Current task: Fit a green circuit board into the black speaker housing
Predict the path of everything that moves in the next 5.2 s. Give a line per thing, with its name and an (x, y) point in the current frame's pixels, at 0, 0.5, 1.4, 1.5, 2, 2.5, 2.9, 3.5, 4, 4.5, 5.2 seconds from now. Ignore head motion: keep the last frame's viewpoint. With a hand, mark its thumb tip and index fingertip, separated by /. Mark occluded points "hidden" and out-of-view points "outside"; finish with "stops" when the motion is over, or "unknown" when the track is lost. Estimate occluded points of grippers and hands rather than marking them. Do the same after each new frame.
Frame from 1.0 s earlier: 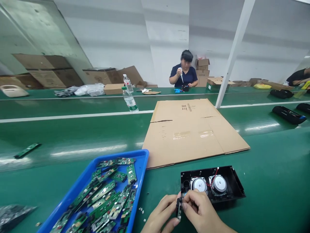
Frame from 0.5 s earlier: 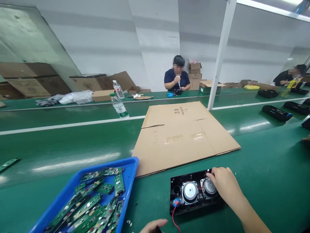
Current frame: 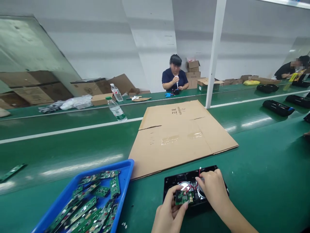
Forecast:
green circuit board: (184, 196) (180, 188) (183, 189) (184, 189) (186, 191) (187, 190) (183, 189) (181, 193) (180, 190) (182, 189) (184, 190)
left hand: (187, 197)/(183, 188) (180, 191)/(180, 180) (179, 194)/(184, 177) (179, 193)/(184, 177) (180, 192)/(189, 178) (181, 193)/(190, 180) (177, 194)/(180, 180) (176, 197)/(182, 186) (178, 192)/(179, 183) (181, 193)/(178, 176) (180, 194)/(182, 177)
right hand: (197, 175)/(199, 183) (190, 192)/(186, 198) (191, 188)/(191, 199) (191, 188)/(191, 199) (192, 188)/(188, 186) (191, 189)/(189, 192) (194, 184)/(192, 184) (201, 186)/(193, 185) (193, 192)/(188, 197) (193, 193)/(191, 199) (194, 190)/(192, 200)

